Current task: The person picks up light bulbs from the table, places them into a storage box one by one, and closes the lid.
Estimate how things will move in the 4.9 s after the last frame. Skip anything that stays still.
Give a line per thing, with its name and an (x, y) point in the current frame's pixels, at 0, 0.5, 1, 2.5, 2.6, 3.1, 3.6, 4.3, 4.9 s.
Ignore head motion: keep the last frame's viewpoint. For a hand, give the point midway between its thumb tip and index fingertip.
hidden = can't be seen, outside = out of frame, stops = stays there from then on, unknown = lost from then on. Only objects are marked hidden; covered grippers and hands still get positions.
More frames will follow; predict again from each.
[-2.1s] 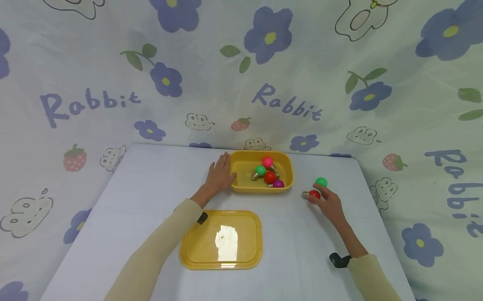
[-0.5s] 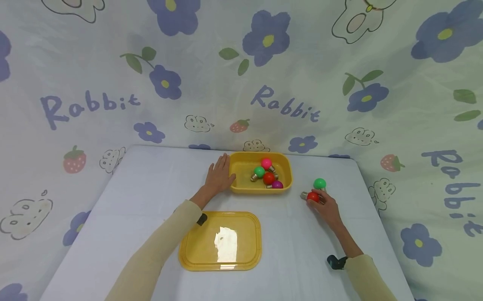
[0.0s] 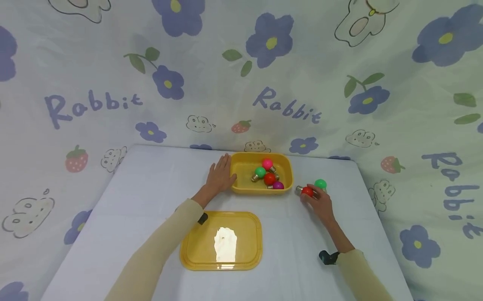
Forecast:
red light bulb: (306, 191) (282, 175) (257, 179) (254, 182) stops
right hand: (299, 191) (272, 173) (247, 179) (245, 183) (245, 183) (252, 177) (294, 177) (321, 184) (317, 186)

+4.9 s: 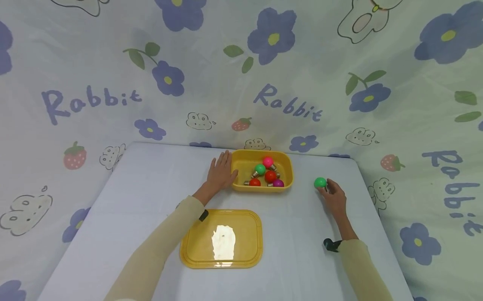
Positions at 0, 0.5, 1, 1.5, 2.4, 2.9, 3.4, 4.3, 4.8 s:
green light bulb: (321, 183) (320, 183) (320, 182) (308, 172) (265, 162) (255, 162) (249, 161) (245, 165) (241, 168)
right hand: (317, 184) (316, 184) (316, 183) (303, 172) (258, 163) (248, 163) (241, 162) (236, 165) (235, 167)

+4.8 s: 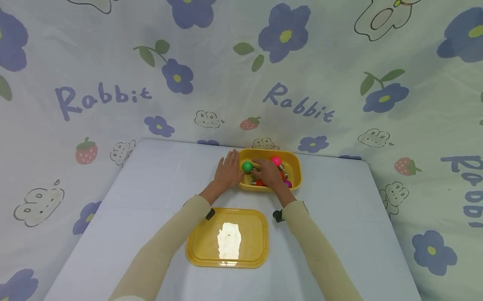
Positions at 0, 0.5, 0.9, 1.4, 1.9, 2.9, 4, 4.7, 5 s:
yellow box lid: (228, 237) (228, 237) (228, 237) (228, 237) (228, 237) (228, 237) (229, 237) (240, 234) (250, 226)
right hand: (243, 167) (249, 164) (263, 168) (288, 176) (306, 184) (293, 217) (259, 241) (268, 239) (279, 231)

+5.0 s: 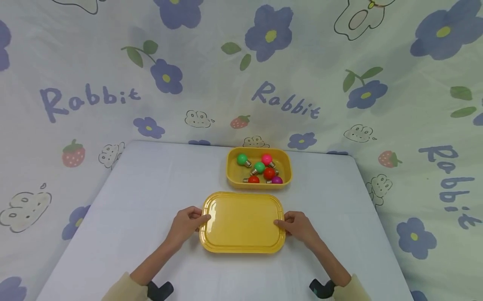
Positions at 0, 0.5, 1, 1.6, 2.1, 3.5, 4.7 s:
yellow box lid: (242, 222) (257, 202) (260, 192) (262, 182) (258, 178) (259, 179) (260, 164)
left hand: (198, 218) (213, 199) (215, 190) (214, 181) (211, 176) (215, 179) (222, 165)
right hand: (270, 226) (284, 205) (289, 198) (289, 190) (283, 189) (289, 184) (283, 171)

